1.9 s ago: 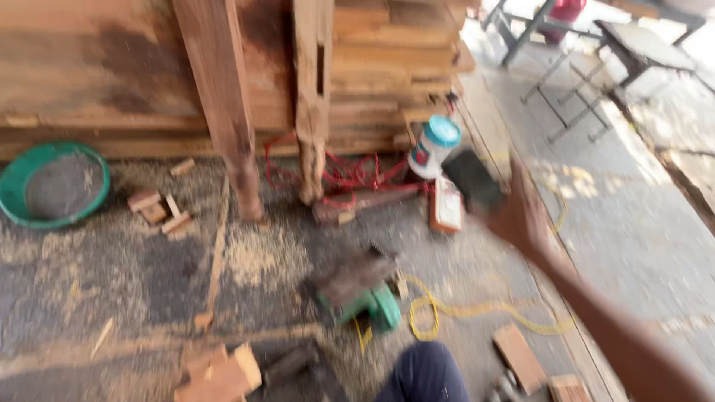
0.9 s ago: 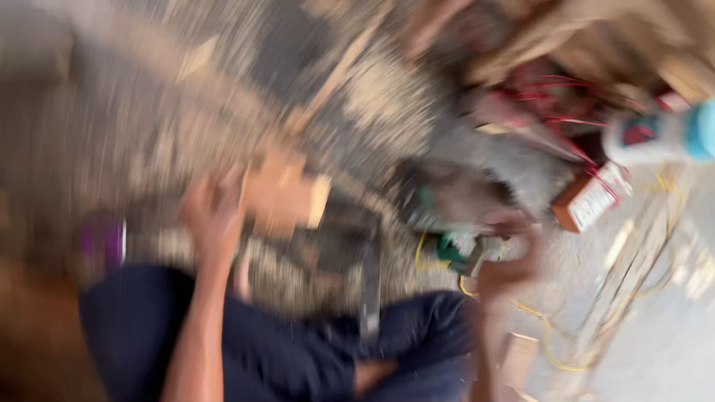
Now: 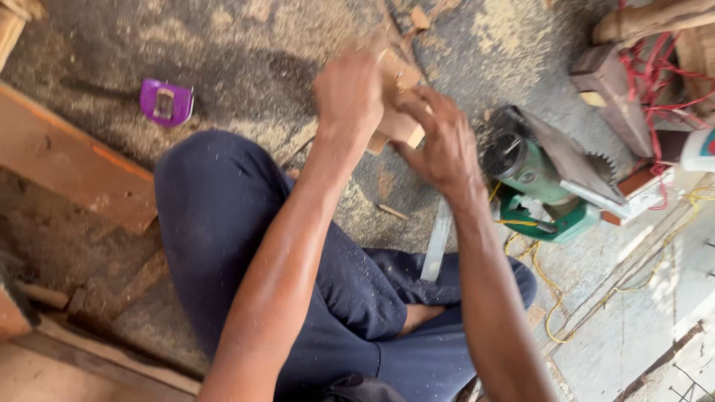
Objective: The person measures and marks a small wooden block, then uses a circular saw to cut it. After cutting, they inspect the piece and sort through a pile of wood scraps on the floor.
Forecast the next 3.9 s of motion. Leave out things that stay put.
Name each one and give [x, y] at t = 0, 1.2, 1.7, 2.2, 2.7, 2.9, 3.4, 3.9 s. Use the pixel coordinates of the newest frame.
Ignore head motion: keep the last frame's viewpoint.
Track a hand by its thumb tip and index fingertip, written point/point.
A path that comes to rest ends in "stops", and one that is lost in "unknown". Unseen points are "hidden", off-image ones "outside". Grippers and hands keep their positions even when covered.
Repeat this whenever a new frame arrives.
purple tape measure: [166, 103] [166, 103] [174, 95] [472, 237] [496, 154] [493, 143] [492, 138] [488, 135]
short wooden pencil: [392, 212] [408, 222] [449, 224] hidden hidden hidden hidden hidden
left hand: [366, 80]/[368, 53] [337, 82]/[294, 19] [196, 114]/[161, 66] [465, 222]/[445, 208] [373, 80]/[353, 91] [368, 76]/[349, 80] [367, 90]/[361, 75] [435, 162]/[433, 101]
right hand: [395, 144]/[402, 110] [403, 230]/[410, 217] [431, 214]/[435, 207] [439, 248]/[450, 198] [466, 143]/[477, 143] [464, 133]/[475, 133] [463, 129]/[471, 128] [461, 127]/[466, 128]

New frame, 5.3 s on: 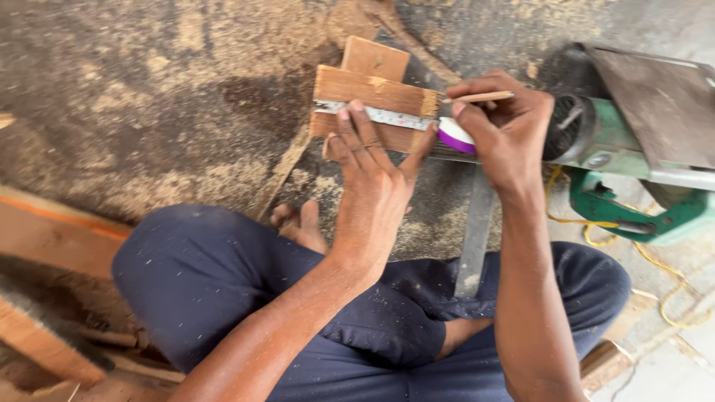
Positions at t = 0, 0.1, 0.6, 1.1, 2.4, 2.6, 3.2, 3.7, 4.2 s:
plywood block with a rough pale end: [375, 108] [375, 108] [375, 108] [375, 108] [397, 116] [398, 116] [399, 122] [391, 107] [398, 109]
short wooden pencil: [480, 97] [466, 102] [455, 104] [455, 100] [510, 218] [517, 233] [543, 201] [432, 151] [428, 155]
metal try square: [480, 207] [480, 207] [480, 207] [480, 207] [480, 207] [491, 209] [516, 160] [402, 105] [407, 104]
left hand: [391, 171]/[433, 117] [396, 179]/[431, 117] [385, 171]/[429, 115] [386, 169]/[428, 115] [404, 113]/[394, 87] [399, 105]/[397, 86] [393, 82]/[408, 60] [381, 76]/[406, 43] [395, 69]/[399, 26]
right hand: [454, 106]/[451, 95] [453, 111]/[444, 101] [439, 112]/[433, 103] [438, 107]/[432, 99] [508, 261]/[546, 242] [457, 257]/[513, 224] [461, 221]/[529, 187] [379, 184]/[421, 138] [372, 179]/[421, 141]

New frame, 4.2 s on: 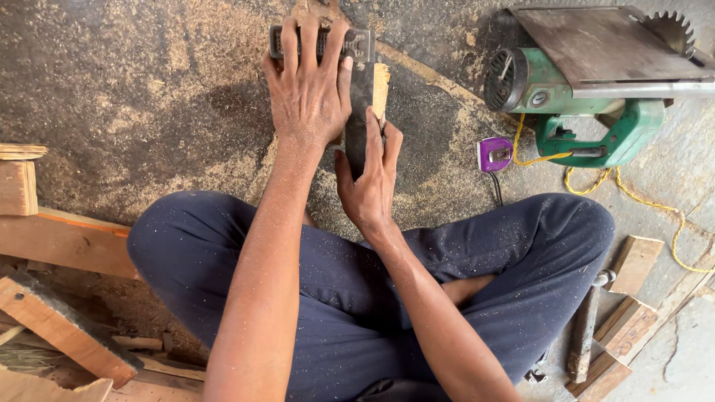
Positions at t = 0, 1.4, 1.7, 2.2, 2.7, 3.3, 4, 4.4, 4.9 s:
plywood block with a rough pale end: [352, 89] [352, 89] [353, 88] [342, 72] [342, 74] [342, 72] [343, 73] [354, 55] [348, 62]
short wooden pencil: [382, 121] hidden [397, 197] [394, 212] stops
metal try square: [360, 85] [359, 91] [361, 92] [355, 85] [349, 90] [350, 89] [349, 92] [358, 76] [352, 66]
left hand: [343, 58]/[337, 20] [342, 57]/[337, 21] [339, 57]/[332, 18] [318, 50]/[298, 12] [306, 48]/[284, 25] [299, 49]/[280, 20] [297, 43]/[283, 25] [311, 16]/outside [309, 18]/outside
right hand: [343, 155]/[373, 109] [377, 132]/[379, 145] [395, 186]/[391, 180] [436, 147]/[430, 135] [368, 120]/[372, 137] [367, 118]/[370, 137] [377, 131]/[372, 135] [483, 161]/[464, 152] [355, 19]/outside

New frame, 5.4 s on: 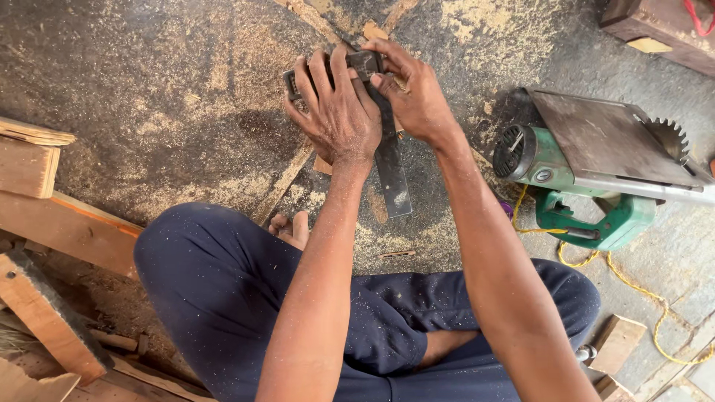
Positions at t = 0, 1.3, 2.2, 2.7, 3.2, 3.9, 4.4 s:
plywood block with a rough pale end: [378, 116] [356, 113] [361, 116] [358, 113] [355, 111] [357, 110] [370, 110]
metal try square: [383, 117] [388, 123] [424, 169] [424, 169] [424, 169] [424, 169] [441, 98]
left hand: [354, 78]/[340, 52] [334, 122]/[324, 127] [340, 120]/[328, 91] [340, 113]/[324, 87] [343, 111]/[324, 82] [335, 100]/[322, 72] [328, 100]/[338, 85]
right hand: [374, 83]/[368, 49] [374, 95]/[382, 52] [386, 144]/[375, 80] [386, 133]/[377, 77] [382, 133]/[376, 79] [373, 147]/[366, 77] [424, 146]/[454, 150]

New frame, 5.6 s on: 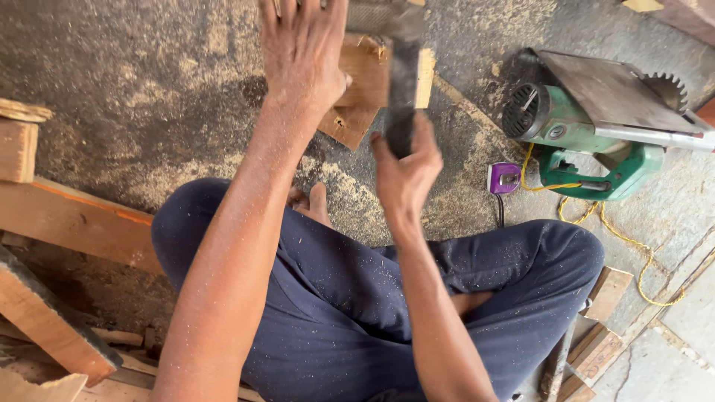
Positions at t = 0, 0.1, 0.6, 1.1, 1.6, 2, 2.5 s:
metal try square: [403, 69] [388, 74] [382, 74] [385, 78] [389, 80] [385, 85] [383, 91]
left hand: [332, 66]/outside [332, 65]/outside [348, 78]/[370, 9] [349, 78]/[376, 2] [343, 76]/[380, 0] [338, 80]/[375, 7] [336, 88]/[370, 20]
right hand: [377, 135]/[403, 108] [366, 142]/[400, 113] [383, 127]/[379, 133] [382, 120]/[395, 68] [521, 219]/[532, 210] [579, 193]/[551, 176] [619, 158]/[610, 150]

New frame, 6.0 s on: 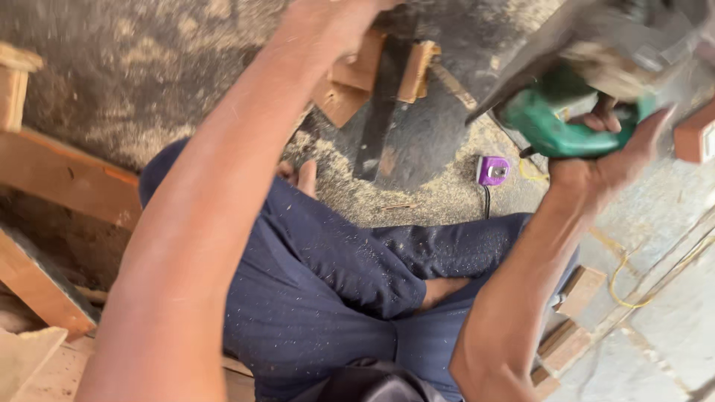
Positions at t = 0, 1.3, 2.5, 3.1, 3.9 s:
plywood block with a rough pale end: hidden [454, 98] [543, 380] [596, 350] [571, 299]
green circular saw: [587, 78] [651, 168] stops
small brown plywood scrap: [581, 290] [581, 290] [581, 290] [581, 290] [563, 290]
right hand: [658, 110]/[633, 97] [533, 282]/[538, 263] outside/[549, 386] [571, 356]/[590, 355] [550, 323]/[581, 304]

